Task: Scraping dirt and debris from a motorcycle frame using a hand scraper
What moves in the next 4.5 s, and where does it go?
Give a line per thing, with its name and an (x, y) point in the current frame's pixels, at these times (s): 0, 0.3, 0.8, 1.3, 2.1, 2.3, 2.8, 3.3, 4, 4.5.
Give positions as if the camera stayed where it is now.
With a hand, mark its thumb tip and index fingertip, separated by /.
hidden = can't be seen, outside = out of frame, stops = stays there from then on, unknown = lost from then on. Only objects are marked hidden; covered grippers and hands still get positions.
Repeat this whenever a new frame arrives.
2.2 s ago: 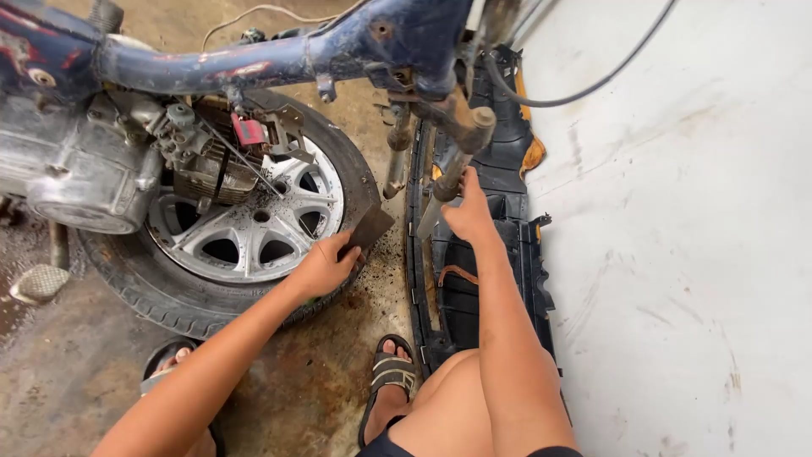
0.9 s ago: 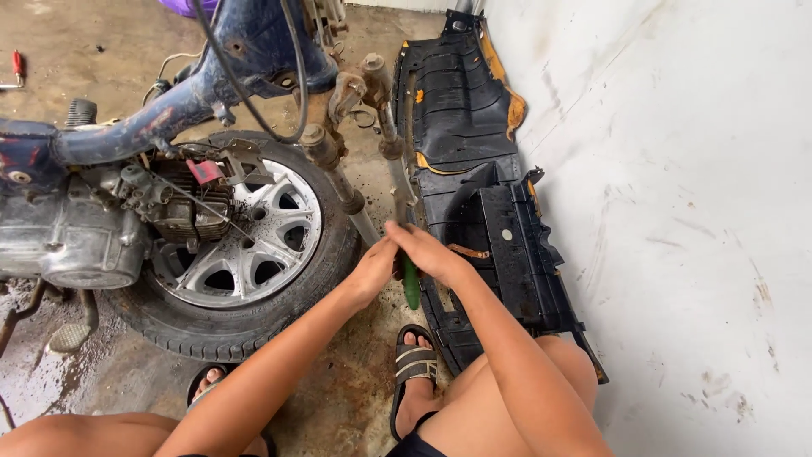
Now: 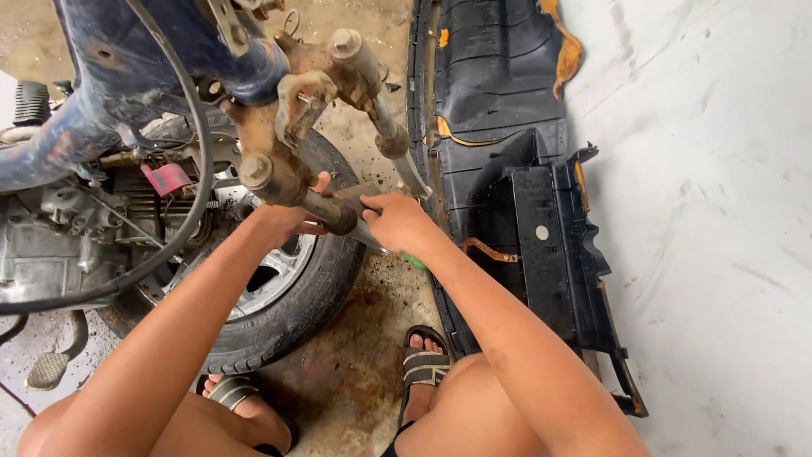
green-handled metal scraper: (372, 218) (372, 219) (366, 218) (362, 203) (359, 200) (359, 204) (364, 217) (373, 240) (399, 285) (448, 268)
rusty motorcycle front fork: (335, 147) (333, 148) (338, 147) (343, 144) (338, 142) (339, 142) (357, 141) (357, 139) (346, 152) (366, 160)
left hand: (333, 169)/(330, 181) (346, 181)/(337, 190) (336, 187)/(330, 172) (335, 186)/(329, 168) (331, 185)/(330, 172) (333, 181)/(331, 169) (339, 175)/(333, 166) (307, 187)/(307, 179) (310, 229)/(307, 186) (357, 192)/(352, 193)
right hand: (368, 211)/(364, 201) (369, 210)/(366, 199) (357, 220)/(356, 206) (355, 210)/(351, 194) (355, 213)/(349, 197) (353, 223)/(350, 202) (354, 234)/(356, 210) (357, 261)/(368, 231) (384, 295)/(392, 258) (433, 268)/(446, 237)

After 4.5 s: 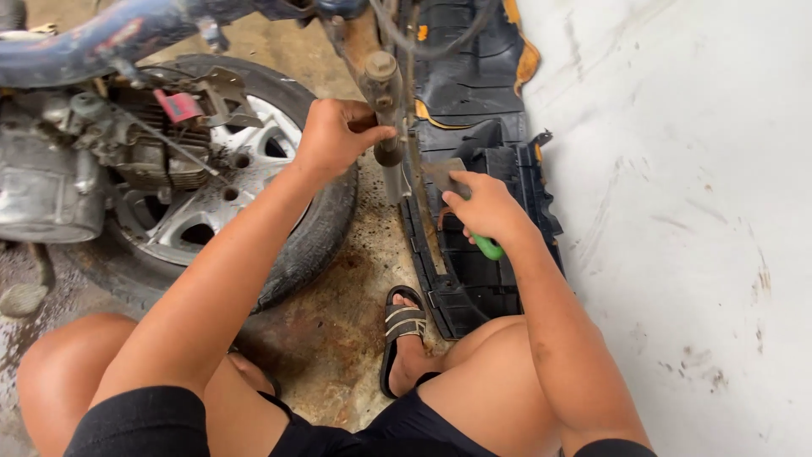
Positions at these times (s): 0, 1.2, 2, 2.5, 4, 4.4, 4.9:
green-handled metal scraper: (458, 199) (406, 176) (411, 170) (409, 136) (400, 164) (407, 168) (407, 170)
rusty motorcycle front fork: (391, 102) (385, 72) stops
left hand: (388, 123)/(380, 126) (394, 206)/(409, 221) (403, 198)/(415, 214) (401, 156)/(409, 181) (394, 147)/(394, 143) (405, 149)/(408, 148) (402, 150)/(402, 149)
right hand: (449, 195)/(454, 176) (405, 177)/(423, 163) (405, 166)/(421, 144) (412, 143)/(417, 121) (417, 143)/(415, 144) stops

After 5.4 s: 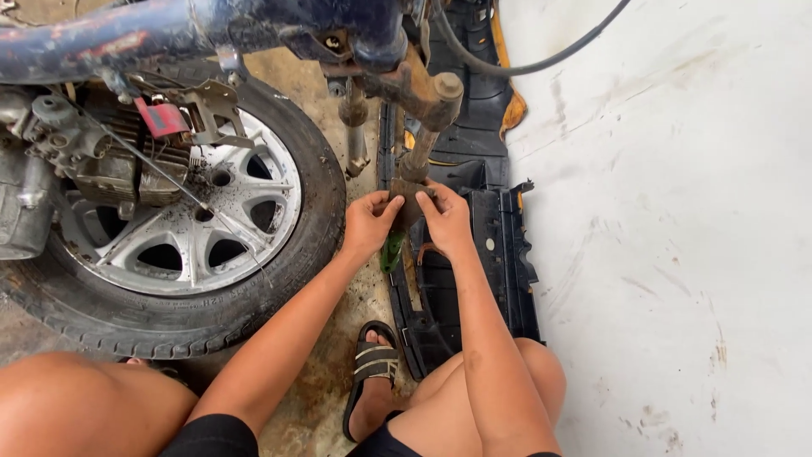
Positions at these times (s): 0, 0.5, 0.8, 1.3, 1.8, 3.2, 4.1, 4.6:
green-handled metal scraper: (402, 216) (395, 212) (400, 196) (396, 208) (397, 210) (393, 206) (384, 207) (359, 182)
left hand: (398, 198)/(398, 196) (395, 190)/(398, 187) (399, 177)/(401, 174) (394, 193)/(399, 192) (395, 188)/(401, 189) (391, 187)/(392, 186) (390, 199)/(381, 185) (385, 196)/(374, 150)
right hand: (419, 190)/(419, 183) (415, 191)/(415, 188) (418, 184)/(417, 186) (418, 193)/(416, 192) (417, 190)/(421, 185) (412, 189)/(412, 191) (405, 196)/(411, 201) (434, 173)/(437, 171)

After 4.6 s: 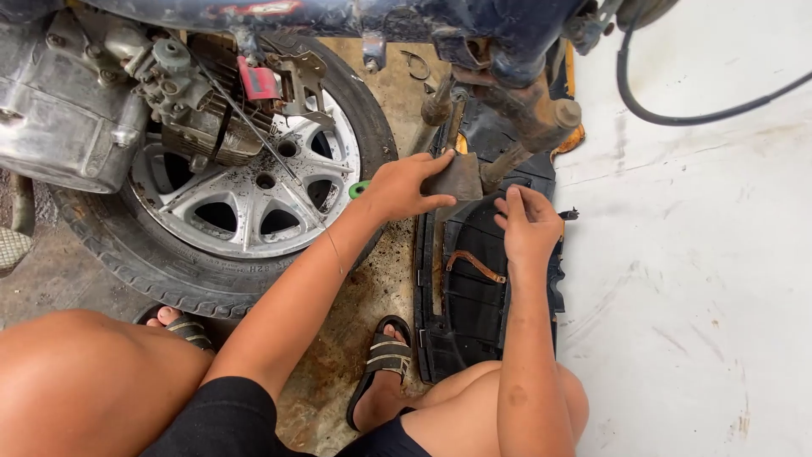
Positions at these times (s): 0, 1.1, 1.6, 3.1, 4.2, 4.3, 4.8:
left hand: (455, 201)/(452, 153) (462, 198)/(459, 153) (462, 199)/(459, 150) (453, 166)/(456, 151) (461, 174)/(463, 150) (462, 172)/(464, 150) (453, 171)/(455, 149)
right hand: (510, 190)/(511, 187) (491, 188)/(505, 174) stops

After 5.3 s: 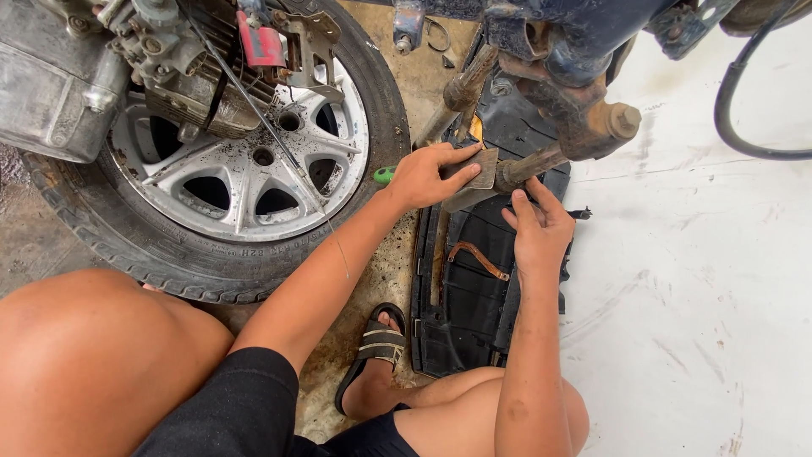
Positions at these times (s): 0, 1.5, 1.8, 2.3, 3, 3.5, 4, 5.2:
green-handled metal scraper: (452, 170) (458, 189) (455, 194) (454, 193) (459, 197) (457, 198) (462, 199) (393, 244)
rusty motorcycle front fork: (521, 122) (519, 122) (519, 122) (520, 122) (519, 120) (521, 120) (520, 120) (523, 140)
left hand: (476, 166)/(480, 144) (474, 176)/(474, 154) (471, 184)/(472, 160) (469, 179)/(469, 156) (471, 188)/(469, 162) (472, 189)/(467, 159) (474, 193)/(467, 158) (431, 214)/(410, 201)
right hand: (514, 192)/(530, 178) (515, 188)/(530, 177) (516, 192)/(532, 179) (517, 191)/(531, 178) (517, 192)/(531, 178) (518, 193)/(531, 177) (515, 191)/(530, 178) (481, 220)/(519, 188)

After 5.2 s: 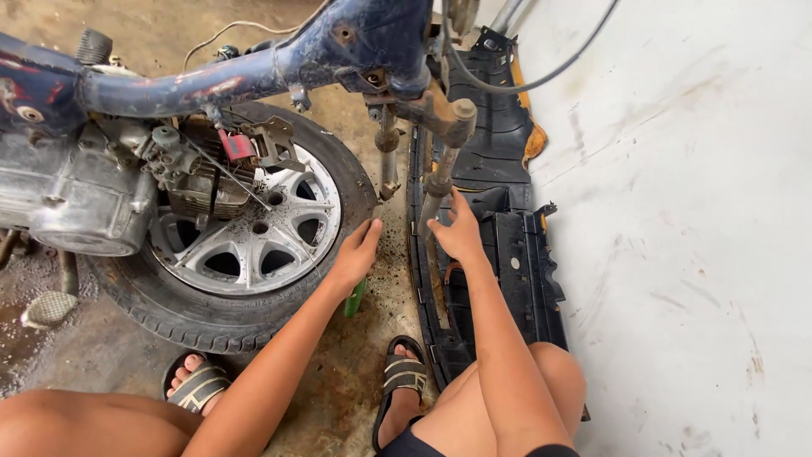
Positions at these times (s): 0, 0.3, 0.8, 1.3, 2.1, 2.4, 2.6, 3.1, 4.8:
green-handled metal scraper: (363, 258) (354, 250) (369, 238) (406, 199) (393, 193) (393, 190) (390, 190) (393, 187) (412, 182)
left hand: (380, 221)/(371, 224) (363, 229)/(340, 217) (376, 242)/(355, 218) (366, 208)/(365, 197) (374, 237)/(357, 218) (364, 236)/(347, 213) (347, 212)/(326, 190) (336, 205)/(317, 185) outside/(362, 455)
right hand: (430, 221)/(455, 190) (408, 244)/(424, 228) (351, 271)/(371, 242) (407, 219)/(422, 201) (388, 198)/(402, 196) (392, 194)/(401, 194) (386, 193)/(403, 189) (385, 192)/(402, 188) (404, 199)/(424, 196)

